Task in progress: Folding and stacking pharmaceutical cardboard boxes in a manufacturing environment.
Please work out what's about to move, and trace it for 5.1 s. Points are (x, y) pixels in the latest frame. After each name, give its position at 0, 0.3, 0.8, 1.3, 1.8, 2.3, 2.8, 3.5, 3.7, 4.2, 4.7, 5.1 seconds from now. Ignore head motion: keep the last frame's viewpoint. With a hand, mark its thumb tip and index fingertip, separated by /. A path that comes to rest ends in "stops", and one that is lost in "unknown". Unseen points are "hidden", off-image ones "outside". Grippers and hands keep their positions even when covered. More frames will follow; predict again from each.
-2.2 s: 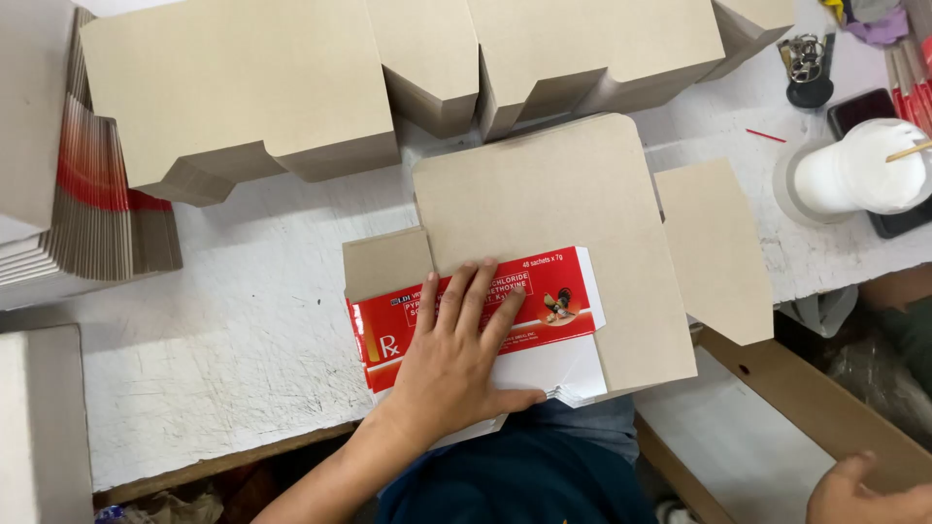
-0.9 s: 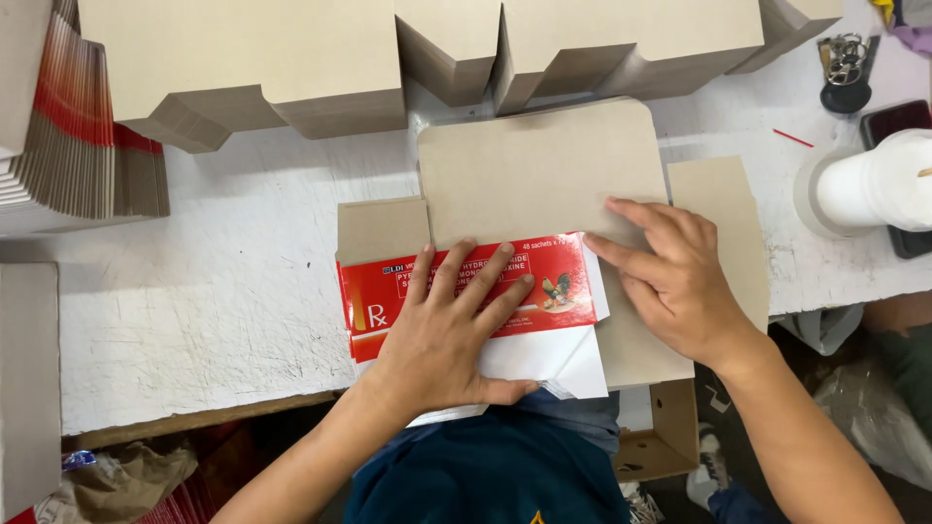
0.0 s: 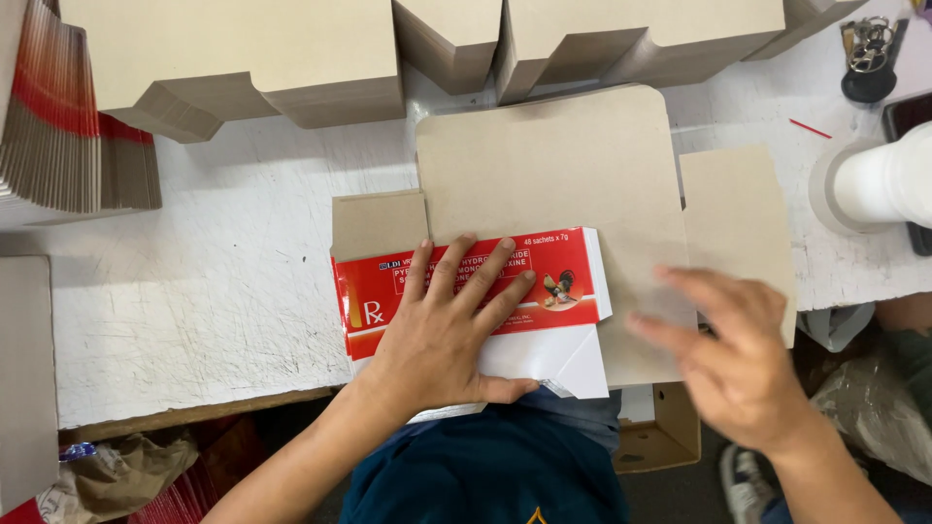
red and white medicine carton: (539, 247) (541, 251) (535, 250) (510, 252) (510, 251) (505, 270) (513, 274) (357, 202) hidden hidden hidden hidden
red and white medicine carton: (451, 22) (451, 22) (451, 22) (451, 22) (451, 22) (451, 22) outside (484, 289) (490, 279) (507, 264) (540, 258) (535, 257)
left hand: (540, 396)/(523, 276) (539, 395)/(523, 276) (532, 391)/(523, 275) (524, 387)/(520, 272) (528, 391)/(520, 273) (608, 330)/(595, 258) (613, 332)/(598, 255) (600, 334)/(594, 279) (584, 331)/(584, 284) (435, 337)/(423, 310) (428, 354)/(397, 285) (427, 358)/(394, 288)
right hand: (682, 340)/(637, 327) (646, 273)/(604, 247) (815, 254)/(799, 178) (608, 286)/(640, 212) (605, 286)/(640, 212) (610, 289)/(639, 210) (608, 23)/outside (606, 321)/(595, 266) (603, 287)/(615, 214) (591, 277)/(608, 203) (599, 275)/(643, 179) (579, 302)/(611, 199)

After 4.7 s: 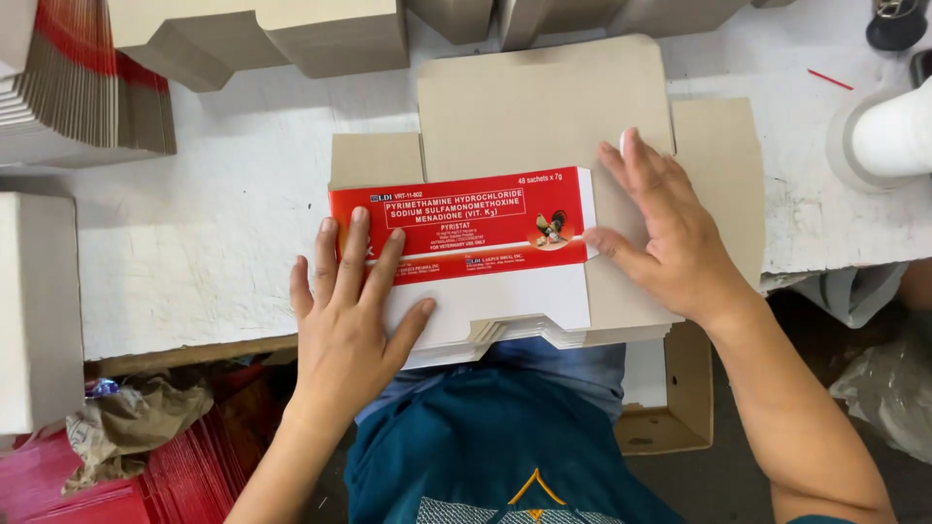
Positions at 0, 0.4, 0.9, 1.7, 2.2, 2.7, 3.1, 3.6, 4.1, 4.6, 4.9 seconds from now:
red and white medicine carton: (532, 204) (528, 207) (540, 214) (543, 202) (542, 201) (535, 204) (536, 209) (534, 205) (541, 199) (513, 206) (513, 207)
left hand: (425, 306)/(396, 237) (425, 311)/(393, 242) (460, 305)/(409, 226) (515, 342)/(497, 199) (513, 334)/(502, 204) (507, 330)/(508, 213) stops
right hand: (593, 230)/(636, 126) (575, 259)/(605, 150) (574, 262)/(601, 161) (880, 191)/outside (896, 174)/outside outside (610, 212)/(592, 187) (617, 210)/(593, 195) (806, 216)/(806, 154) (610, 238)/(633, 166) (607, 240)/(630, 168)

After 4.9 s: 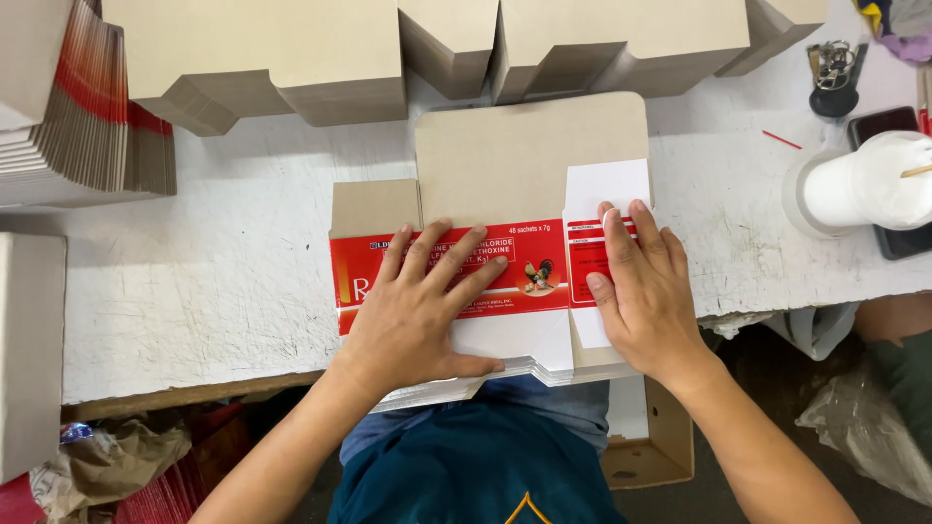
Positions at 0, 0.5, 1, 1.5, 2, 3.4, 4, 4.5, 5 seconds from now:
red and white medicine carton: (502, 247) (496, 265) (510, 262) (511, 260) (363, 207) hidden hidden hidden hidden
red and white medicine carton: (451, 23) (451, 23) outside outside (506, 271) (530, 253) (531, 248) stops
left hand: (500, 372)/(500, 259) (598, 335)/(590, 259) (594, 330)/(586, 258) (593, 329)/(584, 257) (575, 330)/(583, 296) (443, 345)/(418, 278) (449, 334)/(421, 263) (517, 375)/(513, 261) (519, 377)/(511, 266)
right hand: (591, 277)/(611, 212) (596, 277)/(617, 208) (587, 44)/outside outside (628, 291)/(650, 223) (573, 291)/(604, 201) (568, 290)/(595, 209) (625, 265)/(604, 228) (613, 247)/(584, 229)

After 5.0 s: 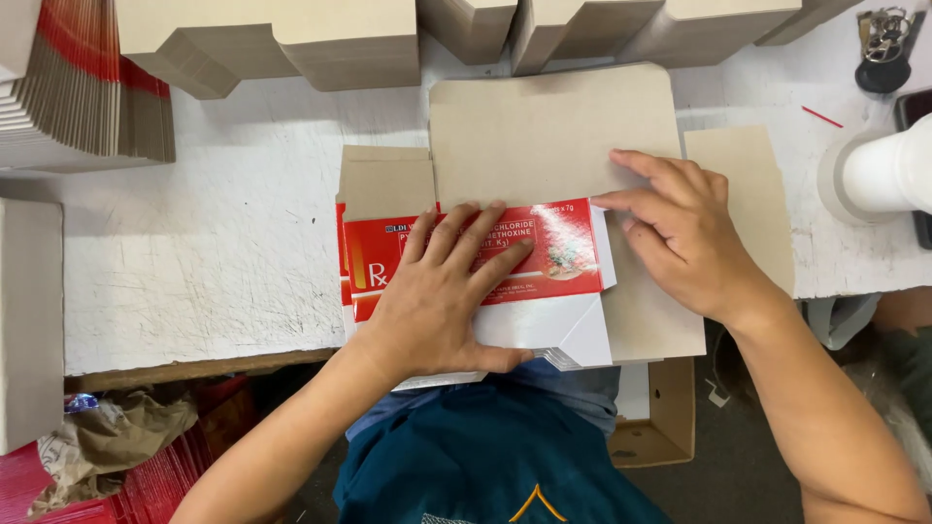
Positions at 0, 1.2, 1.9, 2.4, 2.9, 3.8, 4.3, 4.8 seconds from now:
red and white medicine carton: (546, 221) (519, 219) (523, 225) (528, 238) (518, 240) (407, 387) (407, 387) hidden
red and white medicine carton: outside outside outside outside (483, 86) (505, 237) (496, 226) (548, 222)
left hand: (526, 359)/(521, 243) (519, 359)/(520, 242) (581, 364)/(554, 243) (613, 304)/(603, 228) (612, 301)/(598, 225) (588, 299)/(589, 257) (343, 331)/(353, 266) (432, 308)/(382, 233)
right hand: (629, 226)/(599, 206) (614, 259)/(646, 186) (615, 250)/(645, 179) (638, 102)/outside unknown

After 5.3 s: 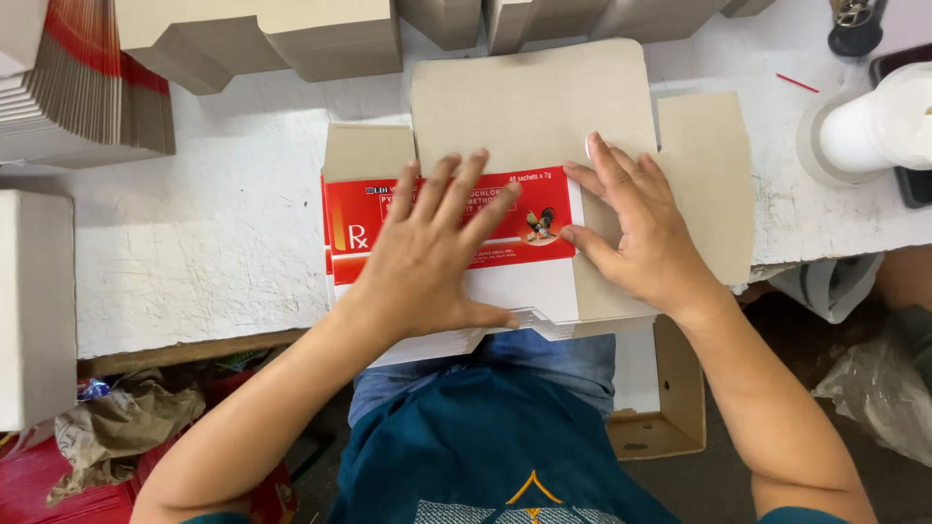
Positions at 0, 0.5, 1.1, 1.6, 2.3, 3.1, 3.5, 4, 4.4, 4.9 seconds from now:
red and white medicine carton: (524, 201) (526, 196) (522, 198) (529, 195) (499, 200) (496, 209) stops
left hand: (506, 314)/(488, 186) (519, 326)/(501, 204) (519, 327)/(496, 216) (520, 323)/(496, 216) (509, 325)/(495, 215) (519, 322)/(499, 207) (569, 182)/(540, 171) (587, 273)/(590, 198) stops
right hand: (562, 236)/(594, 134) (639, 200)/(636, 127) (610, 206)/(578, 184) (639, 275)/(603, 259) (595, 235)/(617, 159) (589, 235)/(616, 158) (589, 236)/(619, 160) (613, 226)/(666, 141) (865, 208)/outside (882, 210)/(899, 191)

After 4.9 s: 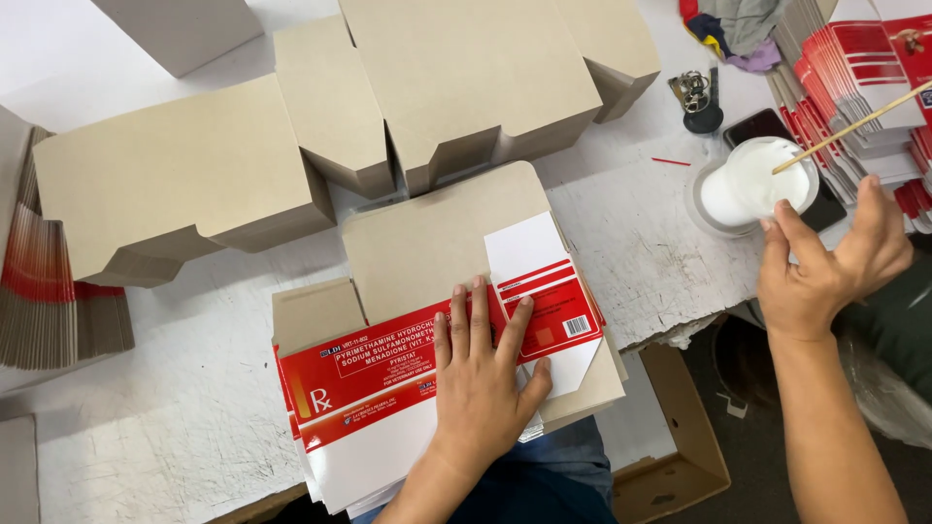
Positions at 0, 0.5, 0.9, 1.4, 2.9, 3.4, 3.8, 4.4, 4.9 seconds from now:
right hand: (770, 240)/(775, 223) (790, 286)/(833, 267) (693, 361)/(711, 323) (687, 362)/(713, 320) unknown

